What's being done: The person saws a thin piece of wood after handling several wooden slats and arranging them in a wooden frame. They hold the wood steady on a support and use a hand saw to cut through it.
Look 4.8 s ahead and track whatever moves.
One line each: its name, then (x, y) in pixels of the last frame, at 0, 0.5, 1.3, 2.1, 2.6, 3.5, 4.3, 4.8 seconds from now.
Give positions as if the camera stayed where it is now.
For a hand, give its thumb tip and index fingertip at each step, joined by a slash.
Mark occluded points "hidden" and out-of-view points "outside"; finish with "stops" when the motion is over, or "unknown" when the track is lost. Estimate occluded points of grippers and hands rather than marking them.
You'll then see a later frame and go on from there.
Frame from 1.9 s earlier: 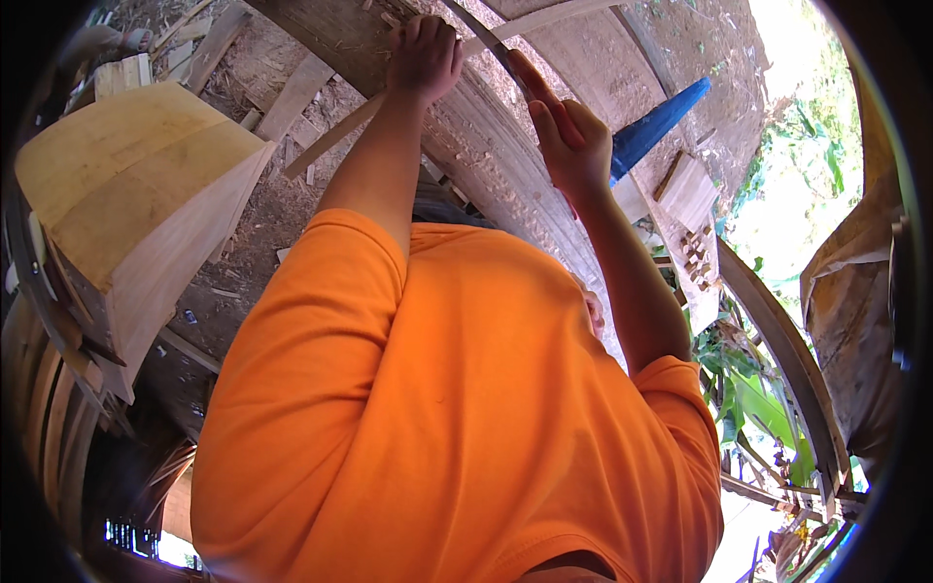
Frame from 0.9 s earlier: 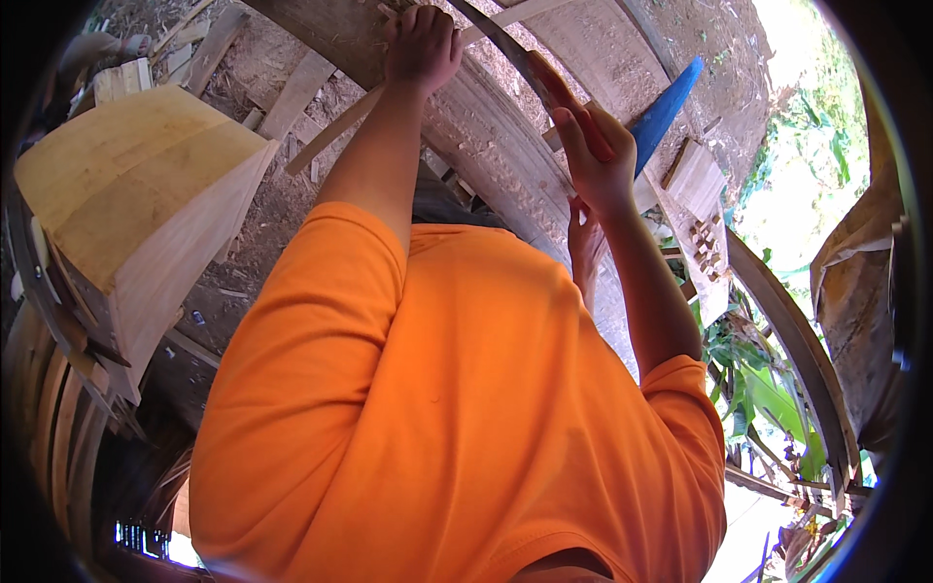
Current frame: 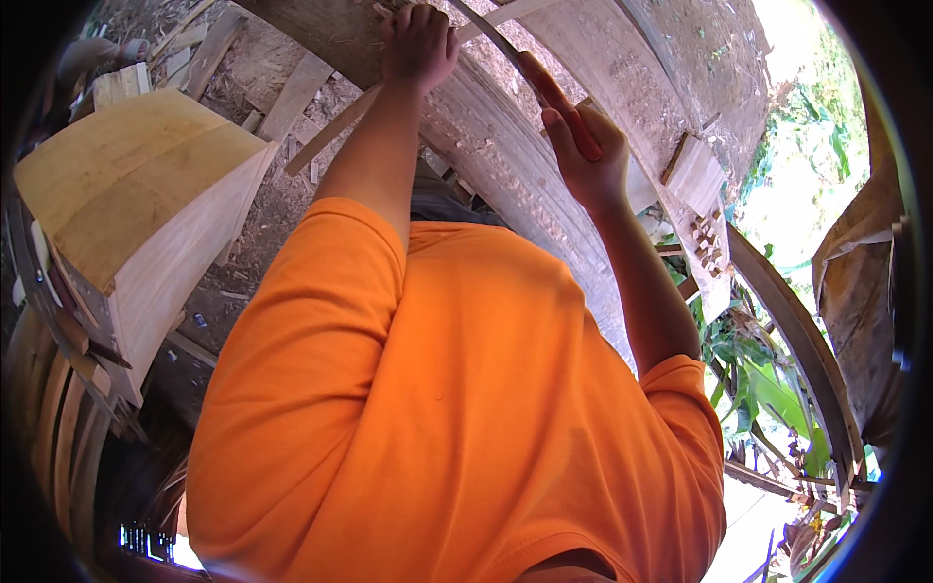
hand saw with red handle: (528, 64) (597, 175) (565, 107) (504, 29) (496, 32) (580, 137) (590, 148) (589, 147)
right hand: (545, 114)/(572, 145) (610, 241)/(621, 257) (580, 163)/(602, 196) (524, 71)/(541, 88) (517, 77)/(545, 102) (596, 200)/(611, 228) (605, 211)/(624, 243) (609, 219)/(634, 255)

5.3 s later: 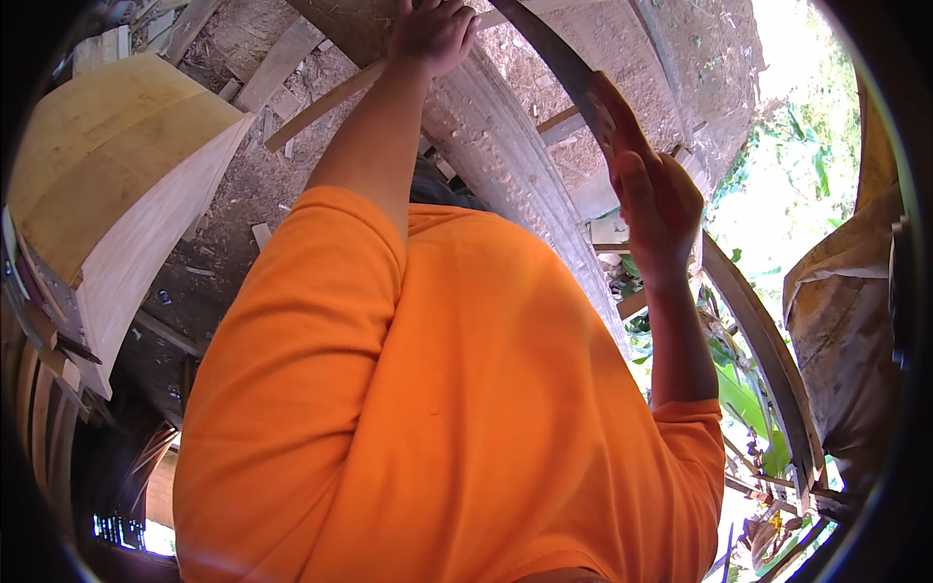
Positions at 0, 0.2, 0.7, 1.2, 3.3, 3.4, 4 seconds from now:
hand saw with red handle: (596, 90) (553, 50) (537, 57) (615, 215) (539, 55) (543, 60) (627, 241)
right hand: (620, 158)/(635, 194) (572, 102)/(584, 135) (552, 115)/(572, 146) (619, 277)/(623, 286) (552, 111)/(568, 141) (554, 119)/(570, 147) (630, 298)/(627, 299)

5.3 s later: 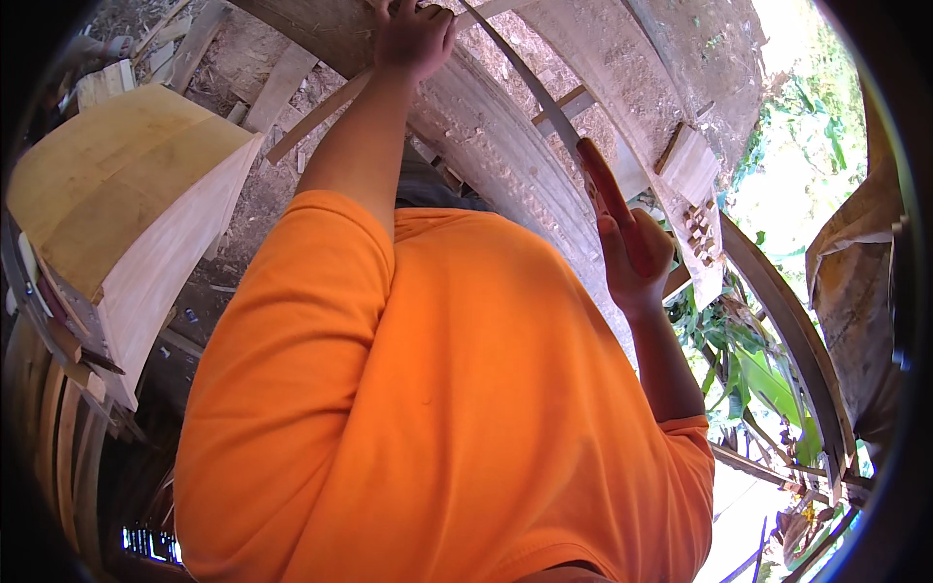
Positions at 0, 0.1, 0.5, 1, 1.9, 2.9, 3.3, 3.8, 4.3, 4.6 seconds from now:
hand saw with red handle: (583, 147) (581, 123) (599, 111) (519, 35) (551, 100) (542, 92) (548, 101) (623, 204) (561, 108) (573, 128)
right hand: (602, 212)/(621, 243) (602, 191)/(619, 225) (614, 172)/(633, 213) (536, 83)/(564, 117) (563, 162)/(580, 181) (554, 153)/(567, 173) (558, 167)/(575, 186) (626, 261)/(633, 278) (578, 166)/(588, 183) (588, 188)/(605, 206)

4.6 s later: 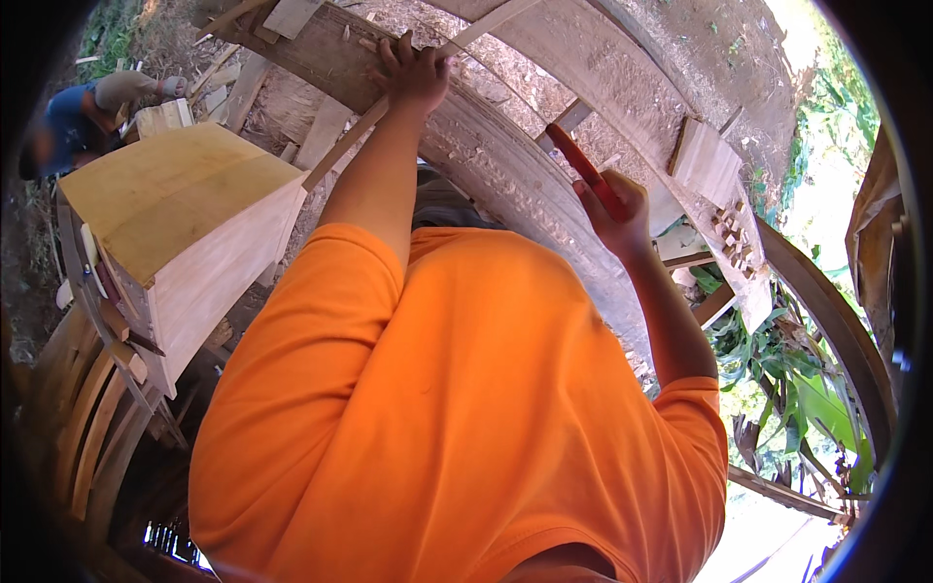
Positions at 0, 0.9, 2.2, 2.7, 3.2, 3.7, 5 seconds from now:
hand saw with red handle: (551, 130) (539, 108) (547, 95) (506, 73) (545, 112) (470, 51) (553, 92)
right hand: (575, 186)/(598, 202) (567, 162)/(591, 181) (583, 149)/(612, 179) (536, 116)/(563, 139) (573, 165)/(596, 193) (497, 90)/(525, 112) (591, 140)/(617, 168)

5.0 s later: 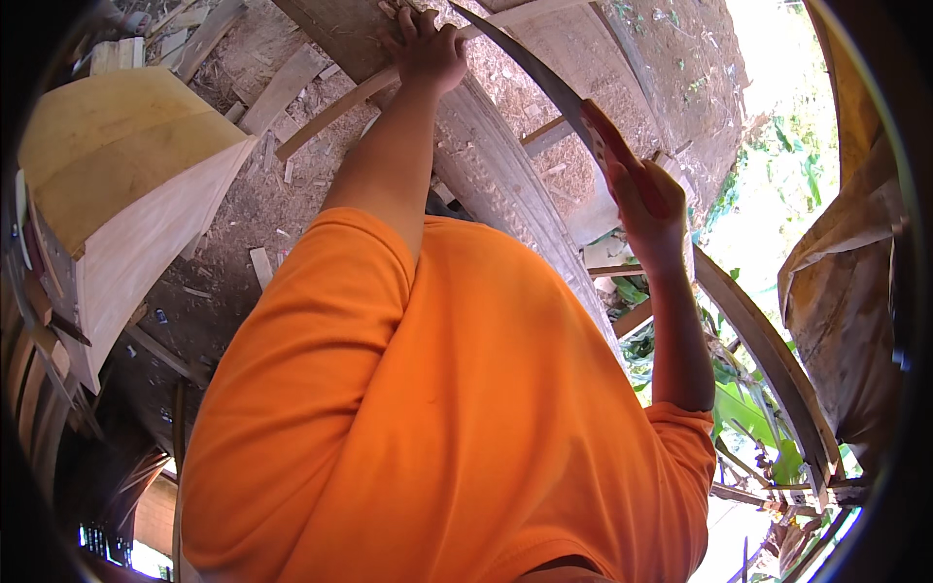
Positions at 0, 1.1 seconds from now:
hand saw with red handle: (588, 115) (511, 29)
right hand: (612, 167)/(626, 196) (530, 59)/(548, 84)

